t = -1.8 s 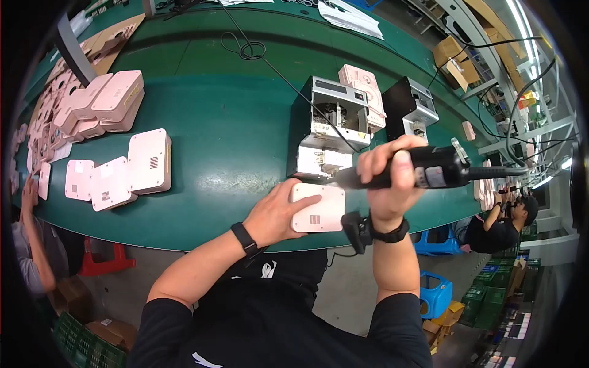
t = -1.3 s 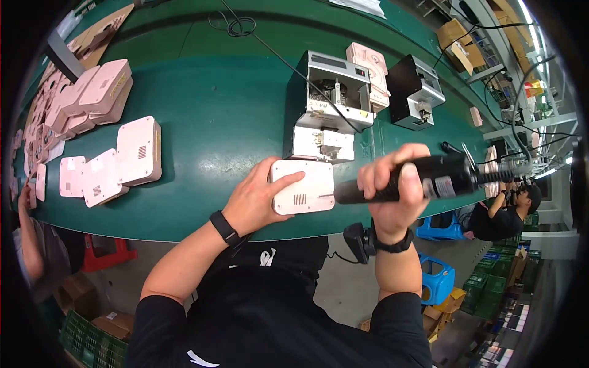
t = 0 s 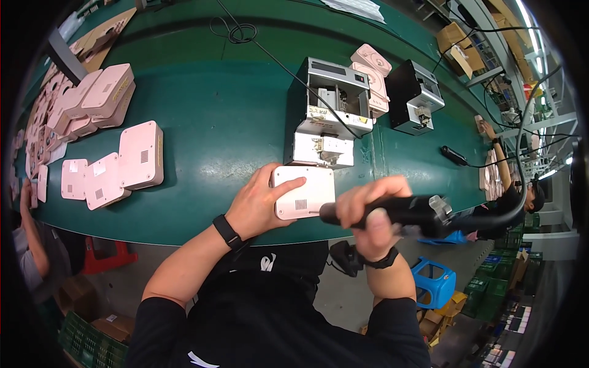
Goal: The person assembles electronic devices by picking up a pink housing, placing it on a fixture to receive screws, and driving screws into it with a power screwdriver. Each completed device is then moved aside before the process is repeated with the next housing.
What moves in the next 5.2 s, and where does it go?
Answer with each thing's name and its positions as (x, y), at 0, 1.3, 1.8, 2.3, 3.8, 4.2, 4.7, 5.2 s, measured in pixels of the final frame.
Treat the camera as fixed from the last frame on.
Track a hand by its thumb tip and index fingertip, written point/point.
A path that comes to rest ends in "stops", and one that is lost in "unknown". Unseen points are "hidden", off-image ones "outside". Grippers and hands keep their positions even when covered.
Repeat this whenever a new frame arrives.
black electric screwdriver: (391, 214) (407, 206) (408, 198) (407, 153) (441, 235) (421, 228) (423, 239) (432, 181)
pink plastic housing: (304, 192) hidden (310, 196) (316, 196) (283, 220) (225, 163) (220, 31) (220, 31)
pink plastic housing: (141, 155) (141, 155) (141, 155) (141, 155) (141, 155) (141, 155) (141, 155) (292, 220)
right hand: (379, 214)/(380, 191) (405, 196)/(402, 185) (395, 186)/(397, 176) (408, 133)/(400, 131) (486, 230)/(466, 208) (430, 217)/(426, 209) (426, 228)/(426, 220) (446, 166)/(435, 151)

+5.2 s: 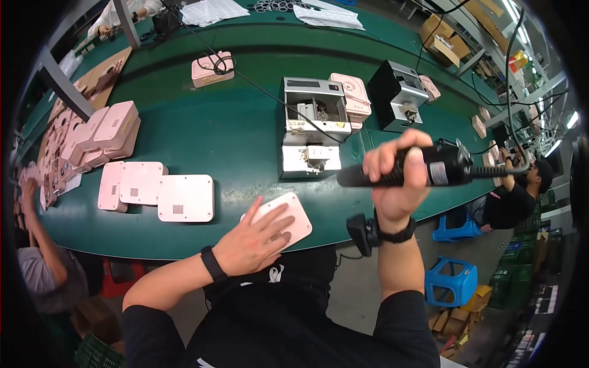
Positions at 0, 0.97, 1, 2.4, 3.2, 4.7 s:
black electric screwdriver: (407, 168) (373, 168) (373, 168) (368, 147) (369, 151) (364, 152)
pink plastic housing: (279, 221) (276, 209) (276, 207) hidden (280, 190) (289, 192)
left hand: (276, 265)/(288, 230) (283, 241)/(288, 206) (283, 240)/(288, 206) unknown
right hand: (417, 151)/(405, 140) (368, 153)/(362, 150) (366, 154)/(362, 152) (366, 129)/(355, 128) (371, 135)/(360, 130) (358, 141)/(352, 136)

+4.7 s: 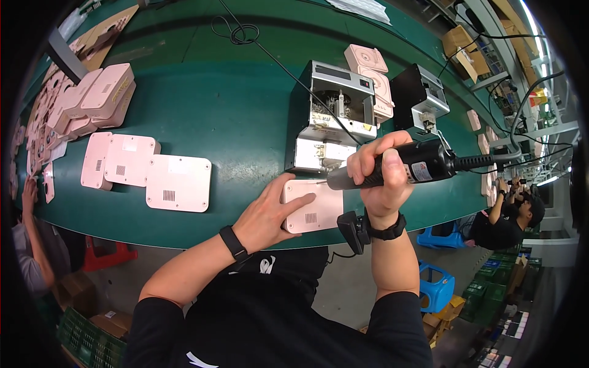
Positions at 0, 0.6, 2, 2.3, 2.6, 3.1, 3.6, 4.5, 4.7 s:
black electric screwdriver: (394, 167) (415, 164) (422, 160) (415, 181) (421, 221) (407, 221) (416, 150) (385, 237) (405, 219)
pink plastic housing: (313, 205) (323, 214) (306, 208) (306, 205) (310, 204) (312, 204) (313, 209) (303, 203) (306, 205)
left hand: (298, 231)/(314, 195) (307, 230)/(327, 200) (295, 223)/(307, 187) (293, 222)/(304, 184) (290, 221)/(303, 184) (289, 221)/(304, 185) (295, 221)/(307, 185) stops
right hand: (391, 154)/(383, 145) (427, 145)/(416, 135) (430, 137)/(417, 127) (425, 163)/(410, 154) (434, 214)/(422, 199) (408, 215)/(401, 203) (424, 132)/(411, 126) (386, 239)/(379, 217) (416, 217)/(402, 194)

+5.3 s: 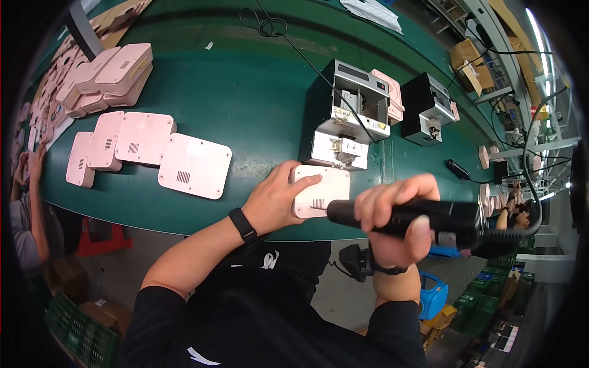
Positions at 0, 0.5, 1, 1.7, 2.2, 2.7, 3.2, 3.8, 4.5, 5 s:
black electric screwdriver: (408, 220) (372, 236) (460, 253) (448, 239) (436, 157) (426, 172) (407, 172) (431, 162) (405, 161) (430, 158)
pink plastic housing: (321, 191) (316, 192) (288, 212) (315, 27) stops
pink plastic housing: (195, 166) (195, 166) (195, 166) (203, 166) (257, 190) (301, 202) (303, 202) (316, 199) (322, 197) (327, 197)
left hand: (303, 214)/(317, 177) (309, 219)/(319, 179) (272, 211)/(281, 179) (215, 184)/(217, 136) (241, 219)/(254, 163) (283, 226)/(305, 190) (286, 226)/(307, 191) (299, 221)/(321, 188) (303, 219)/(326, 186) (308, 221)/(331, 187)
right hand: (427, 224)/(407, 194) (351, 253)/(357, 213) (504, 273)/(488, 244) (465, 237)/(451, 223) (439, 135)/(430, 131) (428, 155)/(416, 149) (405, 160)/(396, 154) (437, 143)/(427, 133) (405, 148)/(396, 142) (439, 140)/(426, 131)

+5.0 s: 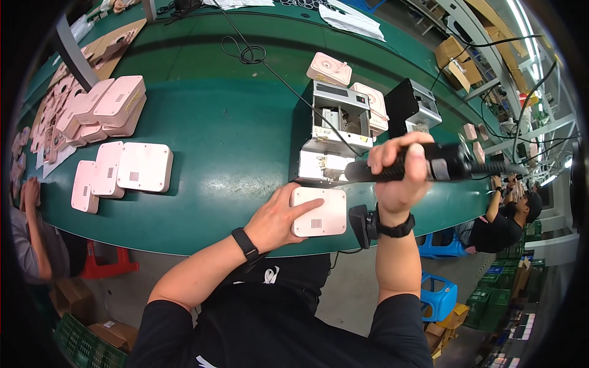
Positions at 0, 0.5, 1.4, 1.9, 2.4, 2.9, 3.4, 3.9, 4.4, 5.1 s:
black electric screwdriver: (410, 165) (385, 177) (395, 176) (371, 182) (407, 181) (410, 211) (401, 230) (417, 190) (397, 235) (380, 245)
pink plastic housing: (318, 212) (323, 210) (323, 210) (323, 209) (310, 217) (308, 215) stops
left hand: (304, 235)/(322, 201) (310, 234)/(327, 201) (312, 233)/(329, 200) (313, 232)/(329, 203) (297, 238)/(313, 206) (291, 236)/(309, 203) unknown
right hand: (416, 146)/(404, 138) (389, 167)/(375, 154) (399, 162)/(388, 150) (362, 176)/(358, 162) (412, 167)/(402, 156) (418, 200)/(406, 190) (404, 225)/(396, 214) (422, 175)/(410, 162) (412, 236)/(395, 213) (374, 252)/(370, 224)

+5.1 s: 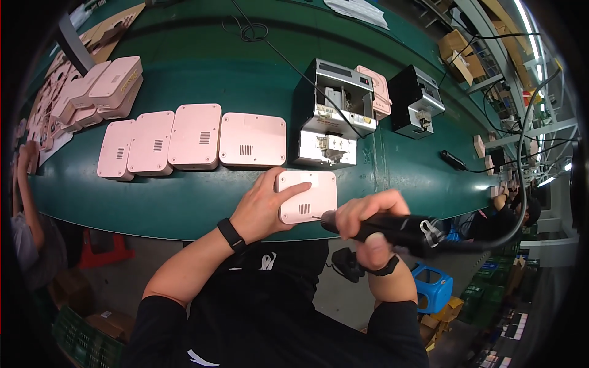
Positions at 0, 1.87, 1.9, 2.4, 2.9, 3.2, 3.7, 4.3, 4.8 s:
black electric screwdriver: (387, 230) (436, 248) (436, 247) (436, 184) (421, 170) (413, 191) (402, 190) (415, 173) (409, 158)
pink plastic housing: (306, 196) (247, 114) (248, 103) (269, 36) stops
pink plastic housing: (253, 140) (253, 140) (253, 140) (260, 162) (290, 212) (298, 207) (299, 207) (303, 203) (313, 197)
left hand: (293, 219)/(310, 184) (214, 125)/(236, 134) (214, 114)/(232, 121) (238, 186)/(255, 146) (267, 235)/(289, 201) (276, 230)/(297, 196) (276, 231)/(298, 197) (283, 226)/(303, 193) (293, 220)/(314, 187)
right hand: (381, 237)/(375, 207) (483, 259)/(461, 231) (479, 255)/(455, 229) (454, 175)/(434, 156) (421, 152)/(408, 144) (418, 183)/(408, 169) (405, 181)/(397, 169) (416, 157)/(409, 148) (409, 139)/(398, 131)

